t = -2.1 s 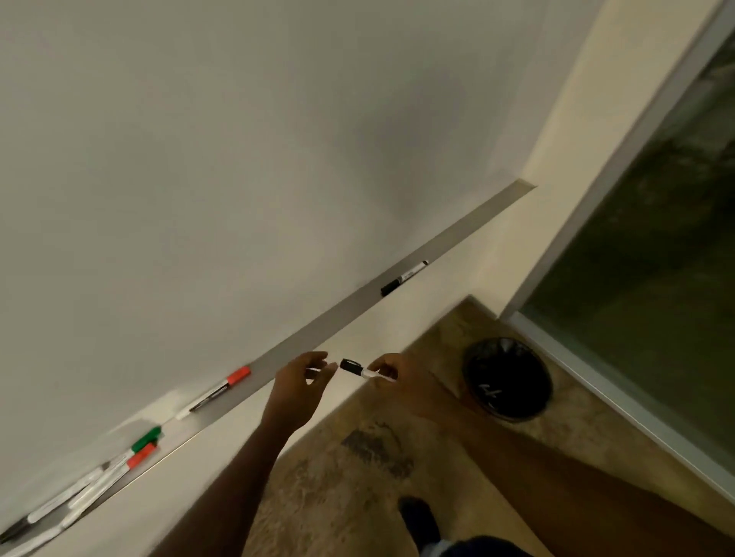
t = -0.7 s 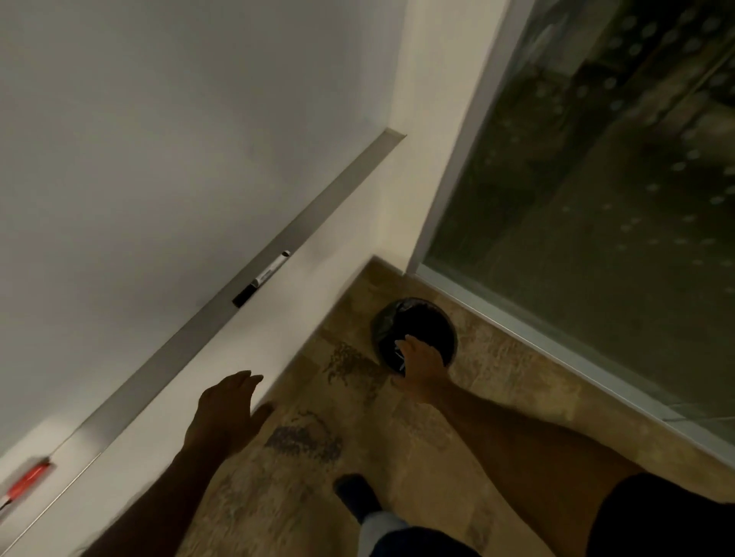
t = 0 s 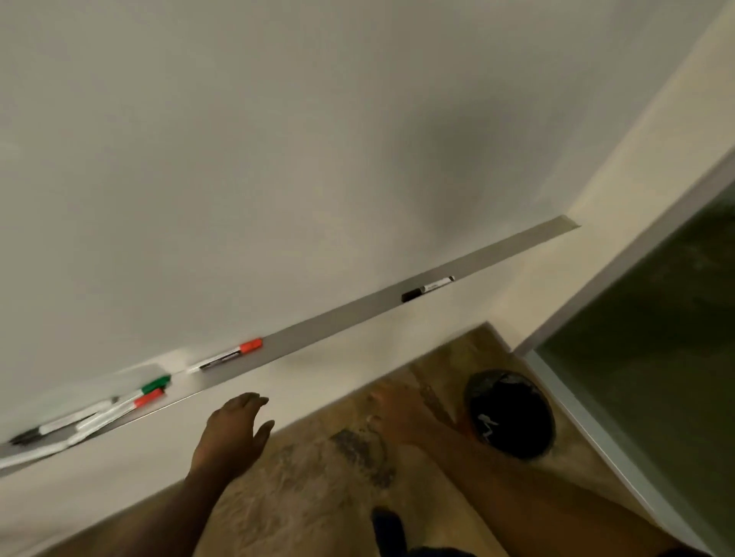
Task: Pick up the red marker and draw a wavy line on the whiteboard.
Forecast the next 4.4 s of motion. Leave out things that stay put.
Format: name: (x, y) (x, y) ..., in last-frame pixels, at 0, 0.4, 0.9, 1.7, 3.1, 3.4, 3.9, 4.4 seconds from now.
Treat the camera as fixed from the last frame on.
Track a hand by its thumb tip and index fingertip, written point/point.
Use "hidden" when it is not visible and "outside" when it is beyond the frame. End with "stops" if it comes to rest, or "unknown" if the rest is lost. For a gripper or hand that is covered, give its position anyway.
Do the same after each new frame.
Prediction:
red marker with white barrel: (225, 356) (225, 356) (224, 357) (204, 360) (212, 364) (243, 341) (246, 327) (193, 239)
left hand: (270, 427)/(264, 404) (190, 441)/(187, 422) (156, 437)/(155, 420) (151, 418)/(143, 393) (167, 398)/(171, 388) (157, 403)/(170, 384) (178, 386)/(191, 376) (80, 342)/(72, 310)
right hand: (369, 416)/(372, 398) (279, 410)/(280, 395) (221, 367)/(220, 357) (192, 371)/(197, 363) (180, 377)/(169, 389) (213, 350)/(201, 354) (212, 333)/(202, 334) (119, 243)/(119, 240)

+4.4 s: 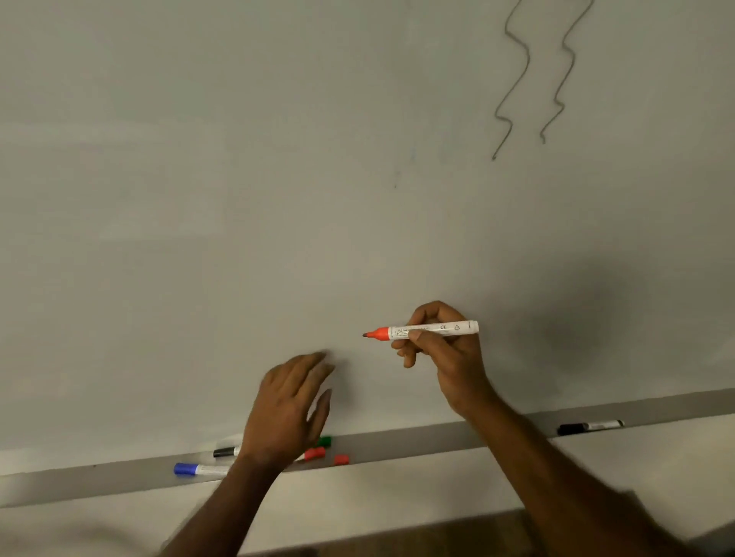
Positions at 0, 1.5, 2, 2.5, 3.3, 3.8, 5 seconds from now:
red marker with white barrel: (423, 331) (408, 206) outside (488, 195) (448, 371) (439, 420) (444, 437)
left hand: (329, 391)/(332, 364) (257, 66)/outside (262, 120)/(225, 26) (283, 191)/(257, 124) (336, 422)/(341, 406) (349, 460)/(354, 446) (417, 458)/(413, 410)
right hand: (412, 329)/(409, 327) (397, 199)/(384, 171) outside (473, 190)/(471, 154) (442, 363)/(429, 360) (429, 418)/(422, 417) (440, 429)/(434, 433)

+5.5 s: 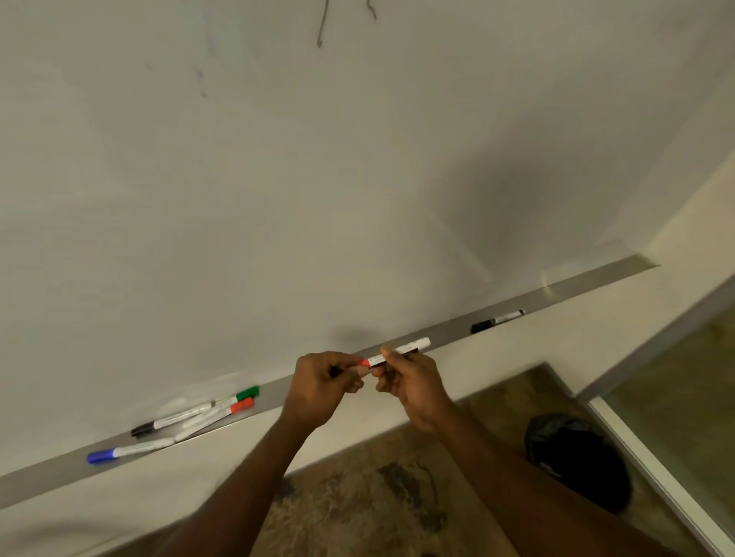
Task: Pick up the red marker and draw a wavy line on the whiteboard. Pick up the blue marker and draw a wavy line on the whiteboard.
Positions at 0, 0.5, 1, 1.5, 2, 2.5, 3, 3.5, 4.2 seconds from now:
red marker with white barrel: (393, 354) (440, 355) (539, 413) (625, 440) hidden hidden hidden hidden hidden
red marker cap: hidden (415, 361) (513, 412) (608, 429) hidden hidden hidden hidden hidden
blue marker with white barrel: (131, 450) (131, 450) (131, 450) (131, 450) (131, 450) (131, 450) (131, 450) (131, 450) (148, 445)
left hand: (361, 370)/(368, 361) (421, 367)/(424, 357) (482, 414)/(473, 389) (504, 421)/(500, 402) (491, 421)/(473, 401) (380, 442)/(364, 421) (261, 460)/(243, 441) (157, 476)/(142, 452) (103, 453)/(125, 436)
right hand: (386, 351)/(375, 358) (442, 348)/(430, 356) (537, 406)/(528, 421) (652, 441)/(626, 453) (556, 466)/(560, 468) (447, 446)/(439, 418) (342, 443)/(332, 413) (228, 458)/(227, 436) (197, 453)/(199, 434)

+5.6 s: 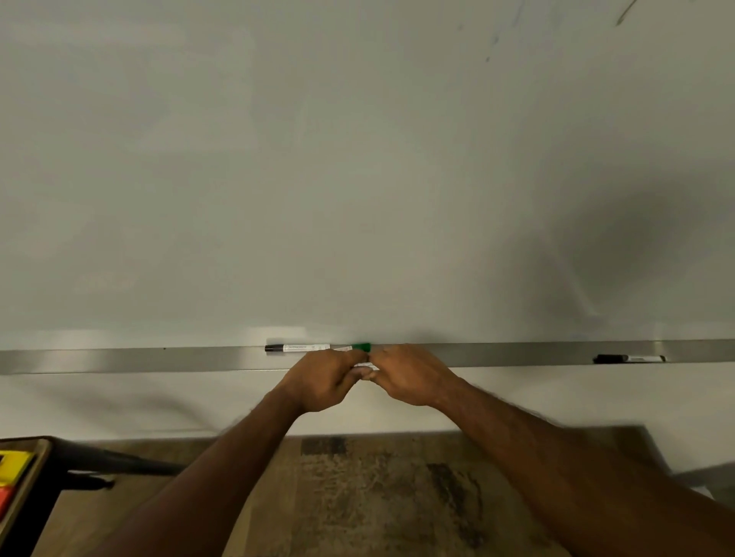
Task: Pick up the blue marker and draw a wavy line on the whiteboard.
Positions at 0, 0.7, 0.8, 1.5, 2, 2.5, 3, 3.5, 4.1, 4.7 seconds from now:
blue marker with white barrel: (366, 366) (411, 349) (416, 347) (436, 337) (441, 238) (504, 51) outside (513, 143) outside (581, 145)
blue marker cap: hidden hidden (367, 348) (385, 361) (395, 353) hidden hidden hidden hidden hidden
left hand: (366, 364)/(371, 359) (360, 354)/(367, 331) (368, 355)/(374, 330) (391, 360)/(392, 355) (371, 258)/(374, 236) (338, 2)/outside outside outside outside (397, 33)/outside
right hand: (362, 368)/(373, 367) (408, 352)/(415, 359) (416, 348)/(423, 358) (434, 338)/(434, 331) (442, 238)/(444, 219) (482, 28)/outside outside (513, 100)/(512, 71) outside (588, 109)/(592, 76)

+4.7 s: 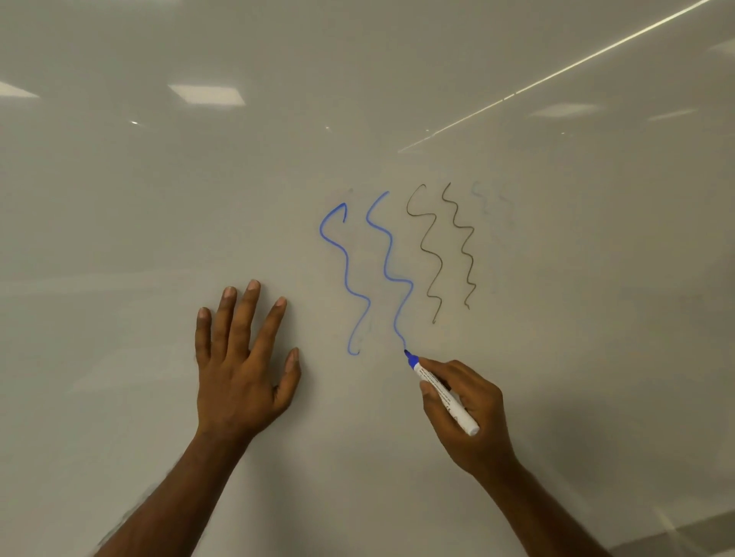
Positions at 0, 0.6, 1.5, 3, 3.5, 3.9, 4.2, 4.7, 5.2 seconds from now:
blue marker with white barrel: (442, 393) (420, 538) outside outside outside outside outside outside outside
left hand: (291, 345)/(274, 297) (320, 517)/(320, 476) outside outside outside outside outside outside outside
right hand: (427, 381)/(421, 362) outside/(397, 516) outside outside outside outside outside outside outside

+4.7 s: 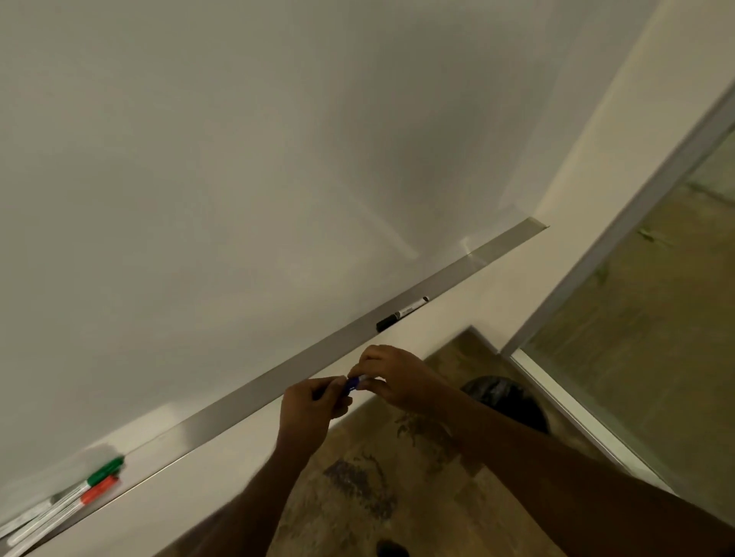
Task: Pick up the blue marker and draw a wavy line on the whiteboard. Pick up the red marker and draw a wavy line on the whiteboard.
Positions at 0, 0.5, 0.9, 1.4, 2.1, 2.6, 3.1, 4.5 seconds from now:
blue marker with white barrel: (359, 381) (398, 307) (392, 313) (404, 305) (395, 310) stops
blue marker cap: (350, 385) (383, 312) (378, 318) stops
red marker with white barrel: (63, 517) (63, 517) (63, 517) (63, 517) (63, 517) (63, 517) (88, 500) (67, 551)
red marker cap: (99, 489) (99, 489) (99, 489) (99, 489) (99, 489) (99, 489) (105, 488) (73, 536)
left hand: (339, 380)/(344, 380) (332, 396)/(332, 386) (325, 406)/(324, 396) (288, 406)/(288, 397) (110, 519)/(118, 503) (97, 490)/(90, 491) (95, 487)/(93, 482) (44, 530)/(67, 541)
right hand: (357, 380)/(352, 371) (395, 310)/(390, 307) (391, 312)/(386, 311) (378, 322)/(377, 322) (203, 463)/(200, 452) (168, 505)/(168, 492) (183, 502)/(185, 487) (57, 552)/(81, 531)

